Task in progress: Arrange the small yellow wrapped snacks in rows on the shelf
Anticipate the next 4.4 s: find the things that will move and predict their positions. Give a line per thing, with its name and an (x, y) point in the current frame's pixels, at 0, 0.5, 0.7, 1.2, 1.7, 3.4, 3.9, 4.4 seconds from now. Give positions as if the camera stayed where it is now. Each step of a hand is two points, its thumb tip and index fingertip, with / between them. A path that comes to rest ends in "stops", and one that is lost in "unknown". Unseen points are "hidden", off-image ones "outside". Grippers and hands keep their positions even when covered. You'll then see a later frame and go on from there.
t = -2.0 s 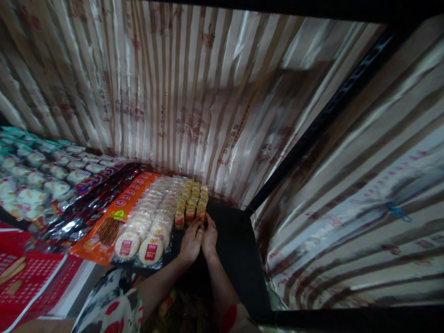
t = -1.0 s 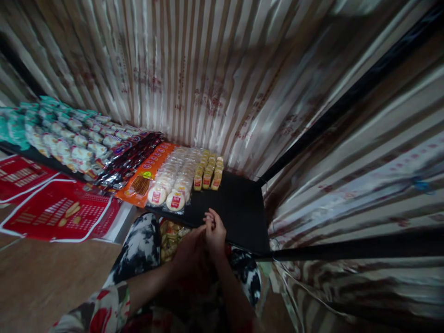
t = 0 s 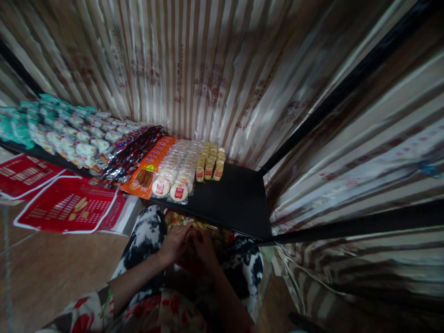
small yellow wrapped snack: hidden (208, 226) (211, 223) (217, 215) (224, 206) (230, 157) stops
left hand: (185, 238)/(192, 224) (197, 236)/(200, 219) (205, 226)/(201, 212) (210, 222)/(213, 215) (215, 216)/(218, 206) unknown
right hand: (193, 232)/(192, 229) (218, 226)/(216, 222) (220, 225)/(219, 219) (229, 218)/(229, 212) (235, 210)/(236, 203) (226, 167)/(224, 162) (226, 167)/(224, 162) (227, 186)/(225, 178)

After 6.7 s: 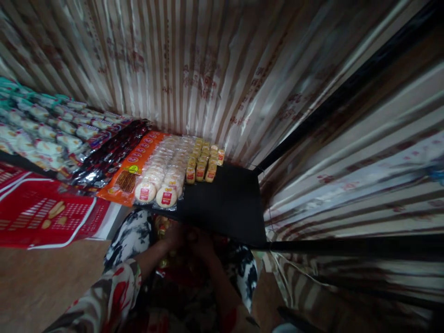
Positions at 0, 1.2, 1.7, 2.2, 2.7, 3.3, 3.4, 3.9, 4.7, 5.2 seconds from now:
small yellow wrapped snack: hidden hidden hidden hidden (182, 247) (187, 240) (188, 238) (194, 236) (210, 211) (230, 173)
left hand: (186, 241)/(190, 231) (165, 259)/(172, 250) (170, 260)/(178, 249) (173, 259)/(180, 248) (172, 244)/(176, 239) (183, 240)/(185, 231) (186, 240)/(187, 229) (192, 238)/(192, 231) (203, 219)/(202, 213) (227, 188)/(230, 181)
right hand: (190, 241)/(192, 230) (188, 262)/(189, 247) (188, 263)/(188, 248) (187, 262)/(187, 248) (192, 248)/(189, 238) (194, 248)/(193, 239) (195, 247)/(195, 238) (208, 233)/(206, 225) (209, 216)/(211, 208) (229, 179)/(230, 173)

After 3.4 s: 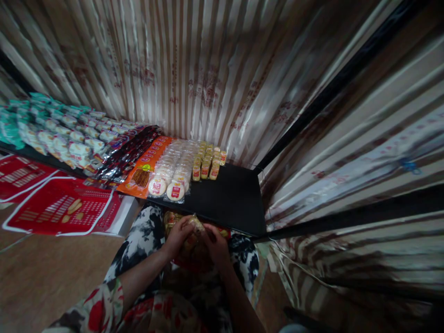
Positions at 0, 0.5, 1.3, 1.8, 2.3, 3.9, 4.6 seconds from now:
small yellow wrapped snack: (196, 224) (202, 221) (216, 200) (233, 170) (228, 158) (225, 160) (225, 161)
left hand: (195, 224)/(195, 217) (200, 221)/(200, 217) (209, 207)/(208, 203) (230, 183)/(232, 177) (234, 168)/(229, 166) (220, 200)/(224, 198) (218, 186)/(222, 183)
right hand: (203, 232)/(202, 226) (214, 219)/(211, 214) (215, 205)/(216, 200) (232, 175)/(233, 171) (229, 163)/(229, 158) (226, 182)/(226, 177) (227, 166)/(228, 160)

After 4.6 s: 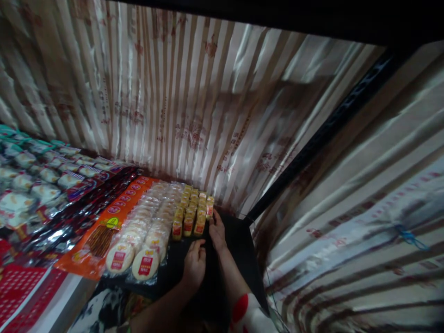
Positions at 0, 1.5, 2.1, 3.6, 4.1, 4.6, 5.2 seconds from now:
small yellow wrapped snack: hidden hidden (168, 327) (213, 217) (207, 217) stops
left hand: (201, 250)/(206, 243) outside unknown
right hand: (211, 217)/(212, 208) outside outside (216, 223)/(217, 214) (205, 230)/(203, 219) (210, 232)/(208, 220) (201, 303)/(200, 280)

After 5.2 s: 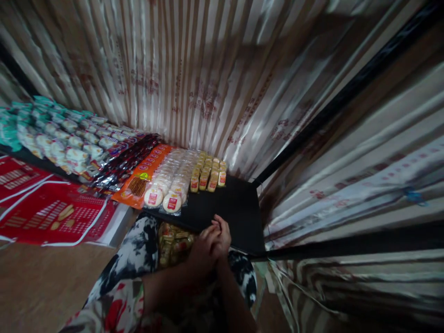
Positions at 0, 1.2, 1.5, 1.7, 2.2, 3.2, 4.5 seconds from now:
small yellow wrapped snack: hidden hidden hidden (190, 246) (208, 226) (222, 183) (220, 183)
left hand: (218, 245)/(221, 231) (173, 253)/(180, 245) (176, 255)/(186, 251) (181, 247)/(191, 236) (200, 228)/(207, 216) (225, 196)/(224, 188) (220, 203)/(222, 197)
right hand: (216, 228)/(215, 217) (192, 246)/(188, 239) (186, 251)/(182, 244) (192, 248)/(190, 243) (209, 231)/(208, 223) (224, 187)/(224, 183) (224, 192)/(226, 187)

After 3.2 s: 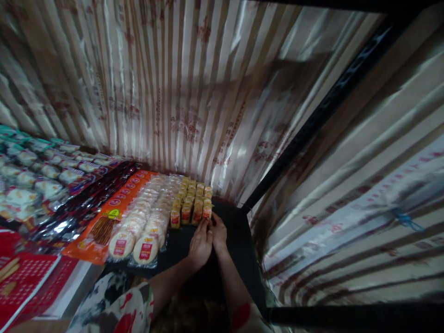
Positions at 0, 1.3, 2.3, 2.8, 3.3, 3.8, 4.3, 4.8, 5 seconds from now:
small yellow wrapped snack: hidden hidden hidden hidden hidden (147, 321) (160, 332) (185, 297) (194, 278)
left hand: (209, 232)/(208, 220) (203, 243)/(206, 233) (145, 301)/(150, 286) (153, 281)/(154, 280) (150, 290)/(151, 290) outside outside outside/(184, 325) (176, 323)/(194, 303)
right hand: (209, 219)/(209, 213) (209, 225)/(211, 217) (160, 302)/(156, 285) unknown

